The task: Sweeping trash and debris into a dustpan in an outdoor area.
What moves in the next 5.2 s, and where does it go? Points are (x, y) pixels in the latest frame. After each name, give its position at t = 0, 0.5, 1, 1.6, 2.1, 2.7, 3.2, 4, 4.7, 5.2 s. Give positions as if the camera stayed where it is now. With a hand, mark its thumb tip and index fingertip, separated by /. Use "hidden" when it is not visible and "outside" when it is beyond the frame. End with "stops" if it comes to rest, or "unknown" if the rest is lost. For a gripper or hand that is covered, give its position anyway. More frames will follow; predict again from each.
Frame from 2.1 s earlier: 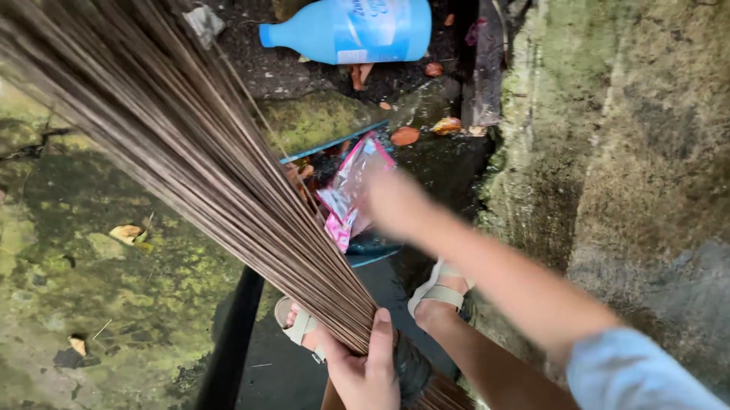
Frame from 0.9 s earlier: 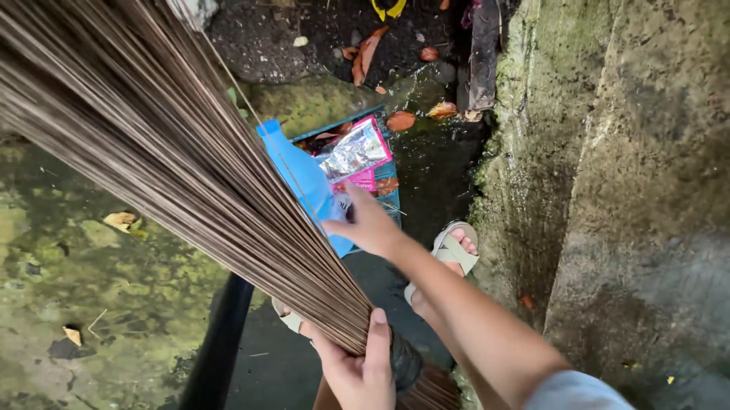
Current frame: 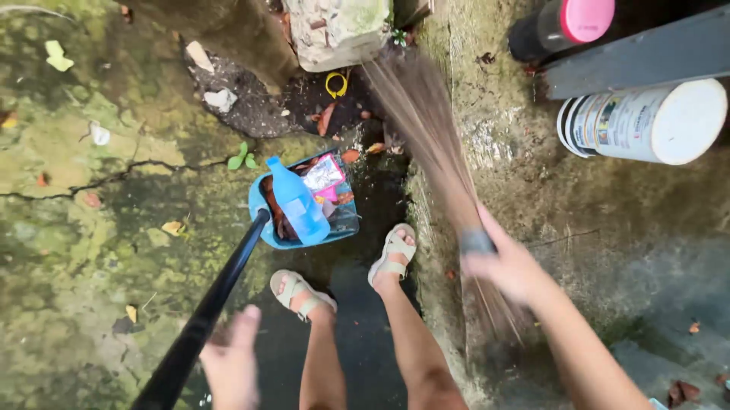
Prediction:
stick broom: (443, 177) (432, 146) (380, 158) (336, 253) (335, 253) (358, 204) (360, 181) (233, 242) (345, 252) (376, 263)
blue long-handled dustpan: (299, 207) (290, 219) (244, 256) (217, 275) (195, 283) (200, 268) (199, 264) (200, 269) (190, 272) (161, 303)
blue plastic bottle: (298, 205) (289, 223) (233, 265) (188, 295) (156, 309) (166, 293) (166, 285) (166, 292) (147, 303) (110, 339)
pink and silver wrapper: (324, 174) (310, 184) (238, 215) (200, 237) (175, 250) (181, 238) (175, 233) (174, 242) (155, 251) (115, 288)
yellow plastic ring: (335, 84) (335, 84) (296, 106) (227, 143) (193, 146) (193, 146) (193, 146) (31, 171) outside outside
narrow brown leaf: (325, 118) (325, 118) (325, 118) (325, 118) (325, 118) (325, 118) (257, 105) (110, 128) outside outside
left hand: (253, 313)/(214, 307) (223, 335)/(203, 322) outside outside outside outside (123, 402)/(103, 397) (123, 399)/(105, 391) outside outside
right hand: (461, 264)/(481, 205) (471, 233)/(470, 175) (406, 224)/(407, 169) (386, 321)/(384, 273) (373, 331)/(376, 283) (374, 280)/(395, 217) (395, 258)/(405, 202) (266, 310)/(277, 253) (343, 301)/(348, 269) (360, 312)/(378, 274)

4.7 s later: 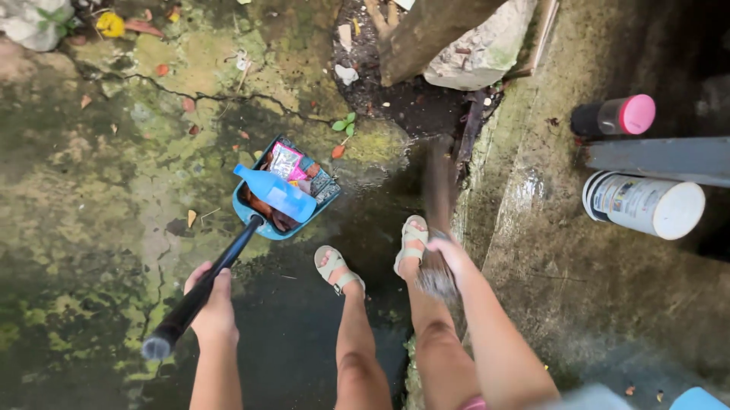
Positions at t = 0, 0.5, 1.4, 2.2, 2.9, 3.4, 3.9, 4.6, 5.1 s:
stick broom: (438, 211) (458, 227) (464, 269) (465, 256) (453, 217) (454, 254) (445, 242) (475, 223) (463, 232)
blue long-handled dustpan: (282, 194) (253, 208) (381, 213) (408, 214) (406, 207) (406, 209) (409, 208) (408, 210) (407, 216)
blue plastic bottle: (278, 194) (252, 207) (350, 205) (367, 204) stops
pink and silver wrapper: (284, 161) (258, 173) (377, 184) (391, 180) stops
left hand: (227, 272)/(211, 264) (202, 302)/(184, 294) (339, 273)/(328, 262) (375, 264)/(364, 251) (375, 262)/(363, 250) (376, 264)/(364, 252) (378, 264)/(368, 250) stops
right hand: (430, 245)/(428, 228) (440, 257)/(448, 240) (471, 323)/(479, 295) (454, 290)/(460, 268) (452, 271)/(468, 240) (458, 286)/(455, 272) (444, 294)/(456, 263) (478, 269)/(486, 246) (464, 272)/(470, 247)

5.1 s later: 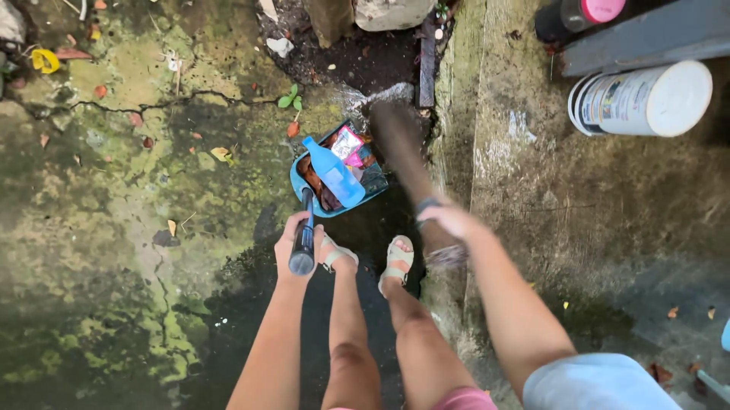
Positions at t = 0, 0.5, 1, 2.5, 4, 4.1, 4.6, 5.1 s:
stick broom: (414, 177) (443, 219) (344, 148) (248, 259) (100, 109) (93, 118) (16, 102) outside
blue long-handled dustpan: (336, 173) (326, 193) (231, 237) (74, 256) outside outside outside outside
blue plastic bottle: (335, 174) (335, 174) (255, 219) (161, 208) outside outside outside outside
pink and silver wrapper: (347, 143) (347, 143) (237, 192) (111, 187) outside outside outside outside
left hand: (321, 227)/(308, 217) (275, 278)/(262, 270) (196, 332)/(186, 332) (47, 387)/(48, 387) outside outside outside outside
right hand: (419, 219)/(429, 191) (483, 269)/(478, 222) (354, 185)/(362, 156) (248, 249)/(249, 259) (111, 103)/(143, 110) (111, 114)/(130, 100) (35, 94)/(70, 117) outside/(38, 90)

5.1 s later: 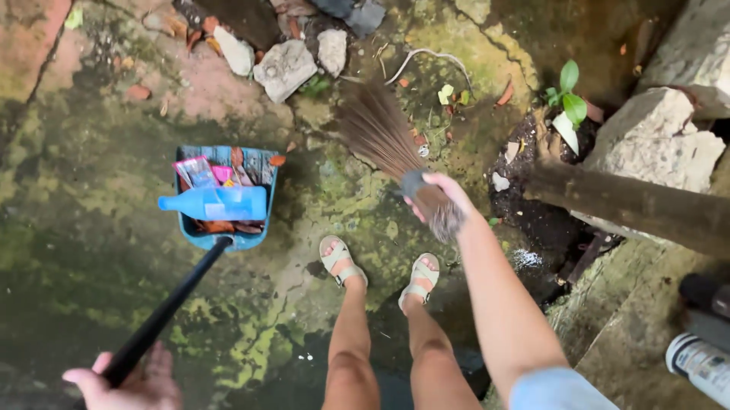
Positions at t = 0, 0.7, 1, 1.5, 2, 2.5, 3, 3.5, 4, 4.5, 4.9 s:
stick broom: (397, 157) (393, 194) (423, 198) (528, 248) (540, 209) (563, 139) (532, 107) (448, 146) (506, 179) (528, 149) (421, 176)
blue long-handled dustpan: (225, 202) (244, 204) (299, 183) (380, 148) (396, 127) (407, 113) (402, 110) (398, 113) (400, 118) (394, 120) (388, 119)
blue plastic bottle: (219, 204) (239, 205) (294, 183) (372, 145) (388, 126) (400, 114) (392, 111) (388, 119) stops
pink and silver wrapper: (195, 173) (229, 169) (310, 145) (412, 106) (441, 84) (453, 66) (439, 61) (435, 68) stops
yellow plastic ring: (455, 81) (455, 81) (455, 81) (455, 81) (455, 81) (455, 81) (417, 88) (397, 107) (376, 126) stops
curved white cord: (428, 52) (428, 52) (428, 52) (428, 52) (428, 52) (428, 52) (419, 61) (404, 97) (389, 132) stops
left hand: (67, 376)/(109, 357) (98, 349)/(125, 341) (172, 270)/(180, 268) (290, 174)/(282, 180) (316, 135)/(306, 142) (333, 117)/(321, 128) (361, 124)/(341, 128) (371, 128)/(354, 129) (354, 145)/(341, 142) (365, 141)/(351, 136) (368, 146)/(354, 137)
right hand: (427, 177)/(410, 184) (420, 231)/(415, 211) (449, 234)/(435, 236) (513, 266)/(513, 256) (528, 238)/(537, 233) (549, 175)/(560, 157) (540, 154)/(545, 120) (461, 207)/(464, 172) (492, 208)/(499, 197) (527, 178)/(539, 164) (414, 222)/(429, 199)

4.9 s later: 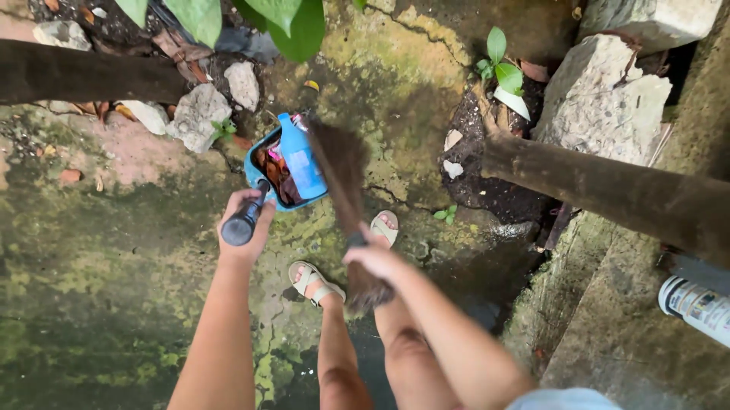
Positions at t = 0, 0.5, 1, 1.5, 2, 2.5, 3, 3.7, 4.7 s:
stick broom: (348, 205) (346, 220) (364, 118) (414, 211) (381, 221) (314, 244) (356, 269) (442, 232) (581, 105)
blue long-handled dustpan: (287, 169) (279, 170) (276, 182) (273, 182) (265, 191) (257, 195) (262, 200) (304, 146) outside
blue plastic bottle: (300, 158) (291, 164) (280, 176) (280, 176) (280, 176) (280, 176) (281, 186) (317, 132) (425, 21)
pink and silver wrapper: (299, 121) (299, 121) (299, 121) (299, 121) (299, 121) (299, 121) (244, 177) (301, 112) outside
yellow plastic ring: (298, 159) (298, 159) (298, 159) (298, 159) (298, 159) (296, 172) (293, 185) (335, 130) (456, 14)
curved white cord: (316, 160) (316, 160) (316, 160) (316, 160) (316, 160) hidden hidden (348, 121) (476, 19)
left hand: (272, 203)/(257, 197) (235, 222)/(227, 222) (241, 239)/(231, 241) (234, 256)/(222, 248) (243, 238)/(231, 230) (232, 236)/(222, 233) (172, 303)/(168, 300) (223, 209)/(216, 208) outside
right hand: (347, 257)/(366, 223) (366, 286)/(376, 239) (379, 173)/(385, 123) (434, 255)/(440, 216) (391, 268)/(403, 226) (320, 306)/(336, 257) (387, 356)/(394, 286) (488, 294)/(467, 268) (592, 166)/(579, 149)

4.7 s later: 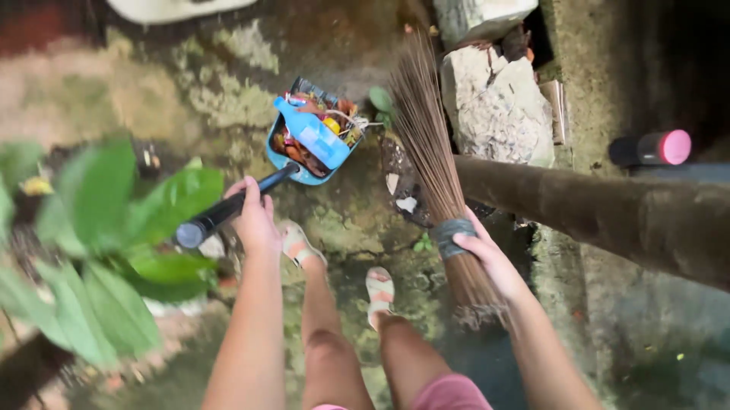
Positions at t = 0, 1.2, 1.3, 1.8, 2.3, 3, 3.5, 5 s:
stick broom: (439, 182) (426, 82) (440, 101) (391, 97) outside outside outside outside
blue long-handled dustpan: (313, 139) outside outside outside outside outside outside outside
blue plastic bottle: (314, 134) outside outside outside outside outside outside outside
pink and silver wrapper: (297, 102) outside outside outside outside outside outside hidden
yellow plastic ring: (331, 125) outside outside outside outside outside outside hidden
curved white cord: (348, 117) (357, 28) (358, 21) (362, 13) outside outside outside hidden
large reddish-brown leaf: hidden (391, 12) (391, 12) (391, 12) outside outside stops
left hand: (251, 182)/(247, 185) outside outside outside outside outside outside outside
right hand: (465, 236)/(462, 206) (413, 116)/(432, 115) (421, 123)/(447, 123) (359, 121)/(393, 126) outside/(398, 23) outside outside outside

